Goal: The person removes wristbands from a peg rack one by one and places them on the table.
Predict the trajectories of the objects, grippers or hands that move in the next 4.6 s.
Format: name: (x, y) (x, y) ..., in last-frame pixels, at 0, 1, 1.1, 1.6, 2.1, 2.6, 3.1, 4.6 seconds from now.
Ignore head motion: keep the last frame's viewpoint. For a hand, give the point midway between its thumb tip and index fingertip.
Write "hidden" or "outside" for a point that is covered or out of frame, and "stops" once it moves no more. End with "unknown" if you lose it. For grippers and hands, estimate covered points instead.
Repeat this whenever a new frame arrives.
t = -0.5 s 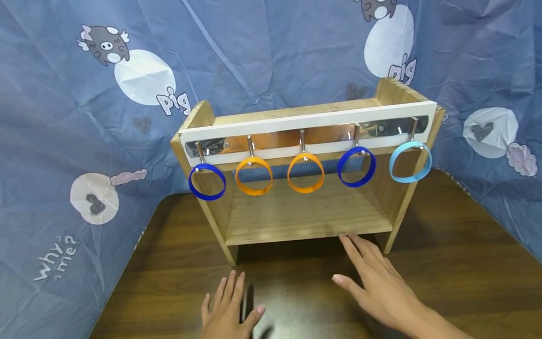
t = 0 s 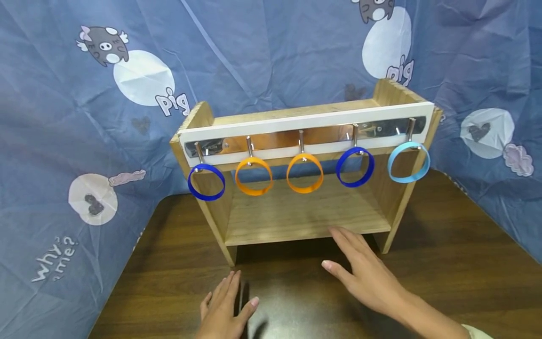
left hand: (248, 278) (215, 249) (211, 245) (209, 232) (215, 230) stops
right hand: (320, 239) (282, 228) (279, 228) (270, 226) (263, 222) (254, 218) (229, 215) (210, 193)

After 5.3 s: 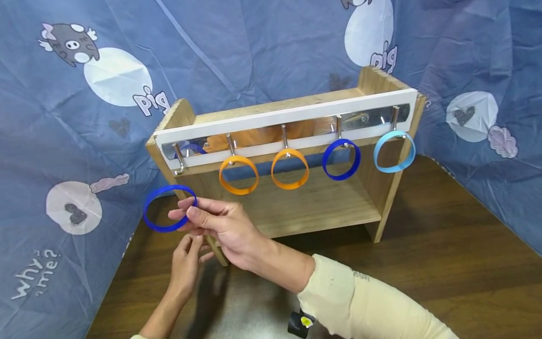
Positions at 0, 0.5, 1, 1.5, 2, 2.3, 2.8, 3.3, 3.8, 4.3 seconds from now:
dark blue wristband: (169, 208) (187, 224) (207, 230) (225, 237) (232, 248) (232, 254) (232, 261) (234, 275) (238, 284) (255, 292)
right hand: (184, 208) (199, 219) (217, 222) (234, 228) (239, 238) (239, 243) (239, 249) (240, 262) (243, 270) (255, 280)

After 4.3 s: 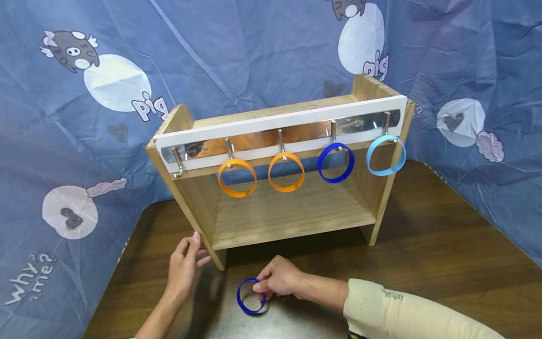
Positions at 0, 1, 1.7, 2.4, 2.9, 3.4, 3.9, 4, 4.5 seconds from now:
right hand: (252, 284) (257, 284) (258, 283) (261, 278) (258, 277) (257, 272) (251, 265) (250, 264) (247, 253)

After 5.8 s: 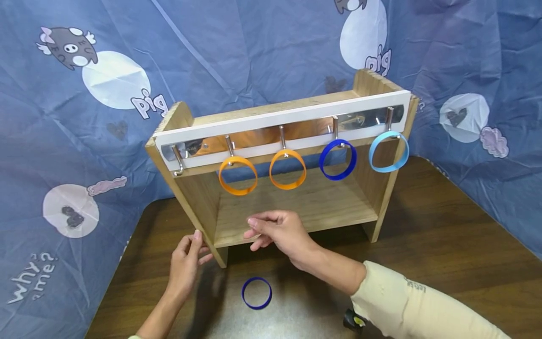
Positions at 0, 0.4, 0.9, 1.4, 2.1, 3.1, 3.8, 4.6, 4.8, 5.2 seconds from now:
orange wristband: (238, 176) (238, 176) (238, 176) (237, 177) (230, 179) (235, 217) (248, 232) (262, 251) (266, 256) (274, 274)
right hand: (247, 217) (249, 201) (245, 191) (243, 192) (237, 191) (246, 216) (258, 225) (270, 245) (273, 249) (279, 264)

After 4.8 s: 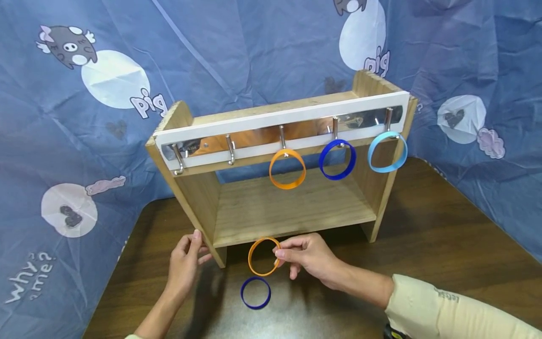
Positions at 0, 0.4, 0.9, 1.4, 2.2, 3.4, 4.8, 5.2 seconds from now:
orange wristband: (265, 256) (273, 273) (280, 279) stops
right hand: (272, 249) (278, 264) (283, 270) (285, 272) (288, 272) (293, 250) (290, 197) (292, 184)

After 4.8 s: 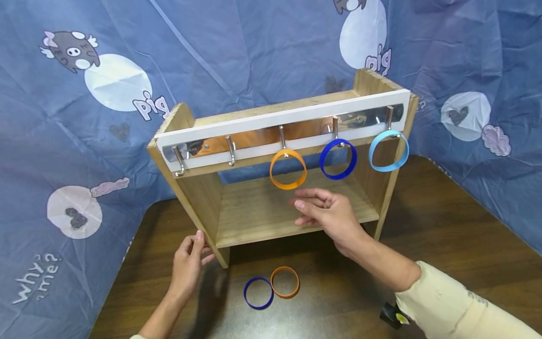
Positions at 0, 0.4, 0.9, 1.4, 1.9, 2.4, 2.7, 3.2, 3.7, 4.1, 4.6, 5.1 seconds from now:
orange wristband: (288, 169) (288, 169) (288, 171) (286, 174) (283, 173) (277, 197) (282, 206) (289, 220) (295, 234) (301, 243) (309, 253) (309, 260)
right hand: (292, 197) (293, 184) (289, 181) (287, 184) (288, 180) (284, 198) (289, 207) (296, 219) (302, 231) (308, 238) (314, 247) (313, 253)

